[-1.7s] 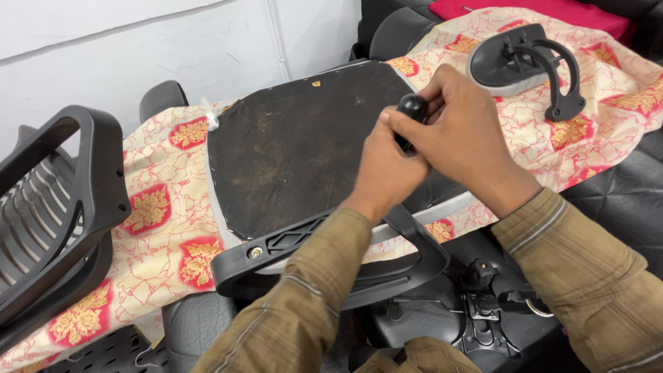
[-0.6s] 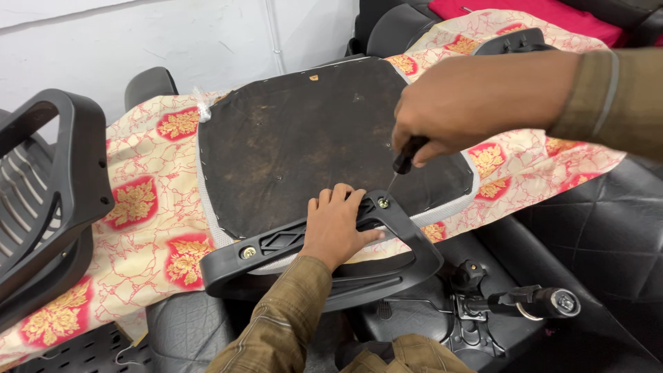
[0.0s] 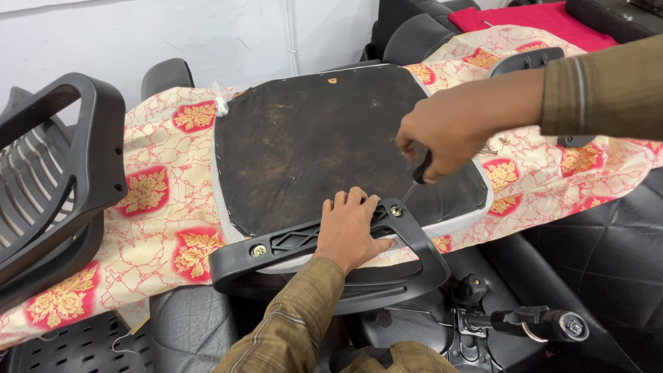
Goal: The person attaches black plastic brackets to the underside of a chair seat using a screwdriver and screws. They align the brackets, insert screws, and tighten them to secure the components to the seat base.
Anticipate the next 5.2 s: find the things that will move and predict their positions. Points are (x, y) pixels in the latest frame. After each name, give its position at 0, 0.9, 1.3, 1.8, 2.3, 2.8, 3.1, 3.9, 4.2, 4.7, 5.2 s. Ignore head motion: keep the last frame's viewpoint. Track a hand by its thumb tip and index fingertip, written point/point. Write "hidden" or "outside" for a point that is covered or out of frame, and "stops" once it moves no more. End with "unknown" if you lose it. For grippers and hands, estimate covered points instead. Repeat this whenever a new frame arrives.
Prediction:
black-handled screwdriver: (421, 171) (424, 177) (410, 190) (419, 176) (515, 175) (514, 214) (515, 215) (547, 110) (504, 32) (477, 22) (469, 51)
chair seat with black underside: (342, 155) (342, 155) (342, 155) (342, 155) (348, 144) (362, 161) (362, 163) (355, 145) (351, 158) (347, 158) (345, 161)
black plastic armrest bracket: (306, 237) (305, 236) (305, 235) (305, 236) (335, 221) (344, 242) (343, 250) (398, 237) (415, 202) (418, 178) (419, 168)
brass screw: (397, 210) (389, 209) (389, 212) (388, 211) (402, 203) (412, 225) (411, 232) (454, 183) (446, 131) (435, 107) (428, 103)
left hand: (391, 246)/(374, 200) (389, 247)/(372, 203) (387, 246)/(373, 204) (388, 246)/(373, 200) (279, 199)/(244, 186) (257, 181)/(227, 196) (251, 171)/(241, 189) (245, 197)/(243, 224) (258, 222)/(271, 247) (268, 229)/(293, 254) (275, 228)/(268, 248)
right hand: (434, 180)/(420, 156) (452, 169)/(432, 167) (430, 178)/(433, 176) (445, 172)/(443, 158) (497, 182)/(493, 195) (482, 211)/(490, 230) (476, 210)/(487, 224) (500, 122)/(509, 144) (464, 59)/(487, 72) (443, 47)/(460, 54) (457, 53)/(460, 66)

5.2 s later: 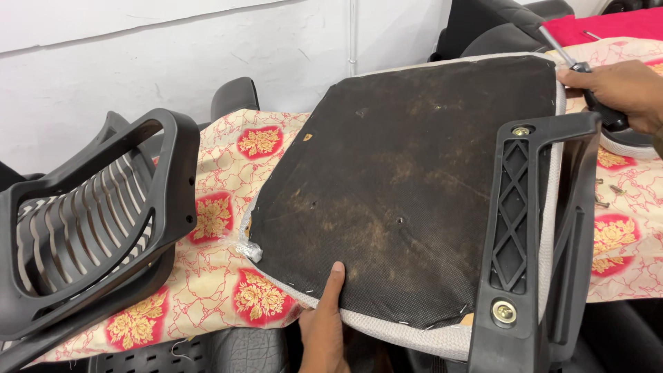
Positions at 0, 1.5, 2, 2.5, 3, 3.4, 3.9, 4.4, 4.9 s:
black-handled screwdriver: (580, 70) (567, 125) hidden hidden hidden (322, 89) (473, 217) (540, 267) (538, 291)
chair seat with black underside: (414, 192) (390, 206) (335, 202) (356, 223) (380, 220) (376, 216) (375, 213) (372, 217) (355, 222)
black plastic armrest bracket: (511, 216) (556, 223) (377, 90) (351, 105) (360, 101) (358, 107) (368, 95) (376, 101) (367, 103)
brass screw: (521, 132) (513, 121) hidden hidden hidden (308, 115) (309, 111) (318, 110) (308, 114)
left hand: (338, 264)/(325, 277) (263, 173)/(272, 188) (257, 320)/(283, 314) (368, 334)/(390, 334) (411, 327)/(433, 354) (406, 328)/(426, 365) (274, 335)/outside (254, 307)/(243, 319) (245, 253)/(238, 254)
right hand: (564, 73)/(563, 87) (517, 143)/(533, 159) (337, 98)/(360, 86) (311, 114)/(333, 99) (314, 117)/(337, 101) (309, 110)/(334, 98) (451, 225)/(473, 206) (510, 261)/(525, 282) (505, 286)/(515, 300)

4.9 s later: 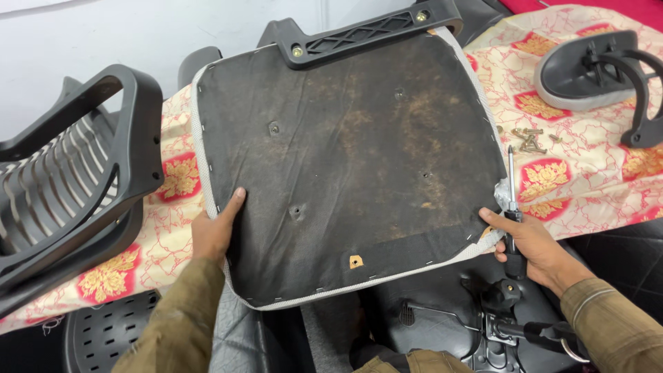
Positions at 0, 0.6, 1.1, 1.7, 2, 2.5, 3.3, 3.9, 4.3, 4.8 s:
black-handled screwdriver: (513, 216) (517, 178) (521, 174) (512, 185) (513, 195) (394, 194) (189, 176) (187, 175) (219, 148) (406, 143)
chair seat with black underside: (347, 161) (344, 138) (346, 146) (344, 150) (347, 149) (361, 148) (360, 141) stops
black plastic armrest bracket: (358, 34) (358, 22) (344, 26) (348, 32) (354, 34) (359, 41) (366, 35) stops
black plastic armrest bracket: (93, 166) (93, 166) (93, 166) (93, 166) (93, 166) (93, 166) (4, 199) (14, 187) (48, 207) (269, 211)
brass screw: (297, 51) (299, 30) (288, 41) (294, 42) (301, 45) (304, 48) (312, 44) stops
left hand: (241, 194)/(234, 198) (237, 143)/(217, 156) (239, 161)/(213, 183) (228, 159)/(199, 182) (233, 167)/(192, 178) (301, 214)/(273, 194) (154, 209)/(80, 202) (122, 221)/(96, 198) (165, 231)/(142, 206) (356, 262)/(333, 231)
right hand: (484, 214)/(492, 226) (482, 178)/(489, 194) (487, 176)/(492, 193) (478, 182)/(482, 201) (482, 188)/(491, 210) (397, 204)/(398, 193) (162, 191)/(177, 196) (159, 186)/(176, 196) (173, 156)/(206, 165) (356, 154)/(373, 163)

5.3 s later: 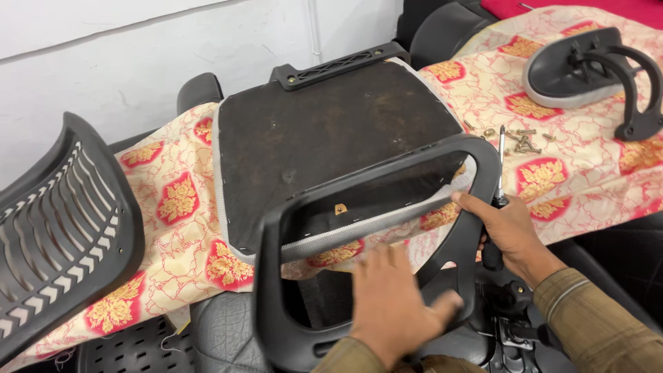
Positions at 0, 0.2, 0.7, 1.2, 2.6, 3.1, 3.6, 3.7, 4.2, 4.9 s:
black-handled screwdriver: (499, 200) (517, 198) (523, 225) (536, 226) (547, 252) (538, 223) (529, 221) (533, 227) (552, 166) (457, 168)
black plastic armrest bracket: (368, 243) (393, 229) (395, 233) (403, 235) (412, 244) (412, 226) (423, 234) (423, 236) (421, 238) (401, 231)
left hand: (451, 298)/(396, 249) (332, 257)/(292, 228) (324, 266)/(293, 235) (337, 277)/(307, 242) (343, 274)/(316, 236) (349, 248)/(334, 210) (389, 235)/(381, 200) (388, 234)/(381, 199) (391, 237)/(383, 203) (370, 231)/(310, 199)
right hand: (458, 198)/(464, 210) (470, 209)/(474, 213) (477, 220)/(488, 232) (491, 226)/(508, 237) (502, 245)/(514, 255) (495, 219)/(512, 229) (492, 233)/(506, 233) (503, 240)/(517, 239) (537, 168)/(544, 165) (433, 175)/(432, 177)

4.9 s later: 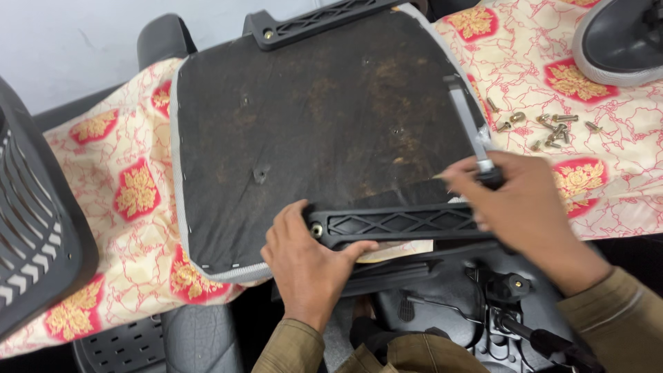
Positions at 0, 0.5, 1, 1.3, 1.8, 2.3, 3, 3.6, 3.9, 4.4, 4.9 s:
black-handled screwdriver: (488, 174) (349, 218) (341, 218) (336, 218) (372, 218) (373, 216) (380, 219) (369, 217) (377, 206) (376, 195) (372, 189)
black plastic armrest bracket: (406, 225) (421, 229) (422, 232) (421, 235) (415, 234) (420, 234) (423, 237) (419, 234) (404, 239) (381, 245) (377, 255)
brass screw: (439, 177) (321, 232) (320, 235) (314, 237) (324, 236) (334, 236) (340, 238) (335, 239) (347, 233) (360, 228) (356, 224)
left hand: (373, 245)/(302, 202) (347, 245)/(301, 227) (351, 251)/(305, 229) (356, 257)/(308, 227) (352, 256)/(274, 248) (352, 276)/(293, 278) (333, 294)/(306, 269) (346, 290)/(331, 277) (348, 286)/(333, 279) (356, 285)/(339, 278) (357, 287)/(328, 249)
right hand: (455, 181)/(453, 179) (324, 234)/(329, 234) (318, 236)/(341, 243) (312, 238)/(337, 238) (351, 265)/(355, 215) (356, 263)/(363, 218) (363, 262)/(368, 224) (346, 250)/(354, 220) (342, 238)/(364, 222) (357, 226)/(362, 225) (360, 219)/(369, 222)

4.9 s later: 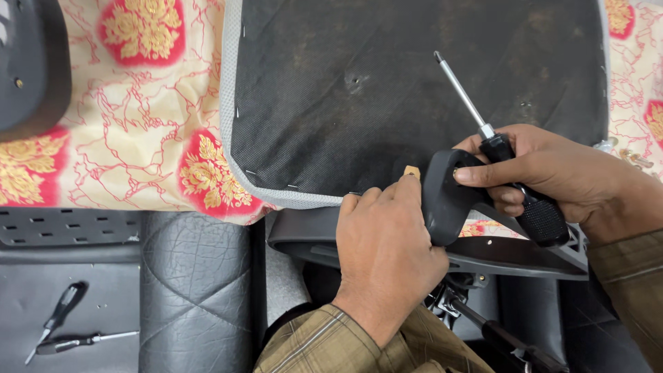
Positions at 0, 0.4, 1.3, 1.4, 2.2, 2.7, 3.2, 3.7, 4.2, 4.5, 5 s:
black-handled screwdriver: (494, 145) (486, 141) (509, 122) (505, 124) (439, 111) (474, 128) (479, 131) (466, 130) (481, 127) (500, 119) (507, 120)
black plastic armrest bracket: (466, 218) (461, 209) (469, 205) (466, 207) (428, 195) (452, 205) (450, 209) (446, 208) (452, 208) (463, 205) (466, 210)
brass screw: (457, 175) (447, 175) hidden hidden hidden hidden hidden hidden hidden (438, 168) hidden
left hand: (427, 240)/(413, 187) (383, 245)/(331, 201) (321, 242)/(293, 219) (320, 242)/(296, 220) (337, 239)/(324, 228) (334, 240)/(313, 225) (334, 241)/(312, 224) (333, 244)/(312, 226) (334, 241)/(311, 225) (335, 240)/(310, 221) (336, 238)/(306, 220)
right hand: (459, 171)/(458, 177) (453, 173)/(445, 170) (483, 157)/(468, 151) (476, 160)/(463, 152) (409, 150)/(411, 142) (456, 159)/(446, 157) (461, 164)/(450, 158) (450, 164)/(441, 161) (464, 161)/(452, 153) (482, 156)/(469, 150) (485, 157)/(473, 149)

